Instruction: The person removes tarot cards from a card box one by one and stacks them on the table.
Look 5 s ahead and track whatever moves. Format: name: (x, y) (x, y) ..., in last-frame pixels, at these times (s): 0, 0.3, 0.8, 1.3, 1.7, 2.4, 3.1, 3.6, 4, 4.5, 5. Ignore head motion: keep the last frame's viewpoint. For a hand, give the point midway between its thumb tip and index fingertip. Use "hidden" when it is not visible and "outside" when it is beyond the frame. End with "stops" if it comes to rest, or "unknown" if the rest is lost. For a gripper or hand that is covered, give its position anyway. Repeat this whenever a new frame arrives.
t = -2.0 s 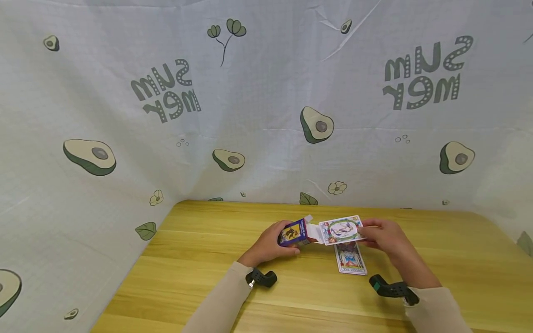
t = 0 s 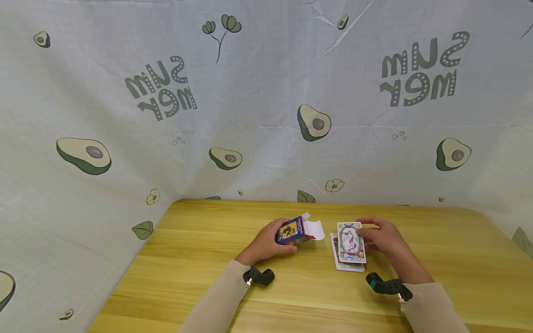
right hand: (369, 227) (367, 229) (366, 235) (367, 238) (367, 239) (366, 240) (366, 240) (367, 239) (367, 239) (368, 236) (366, 231)

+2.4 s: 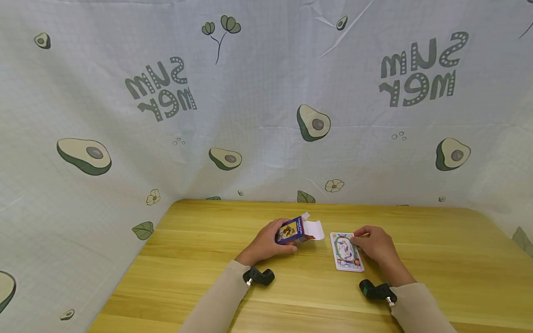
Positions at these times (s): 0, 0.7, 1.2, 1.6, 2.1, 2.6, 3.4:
right hand: (366, 240) (366, 240) (366, 239) (367, 239) (367, 236) (366, 231) (363, 225)

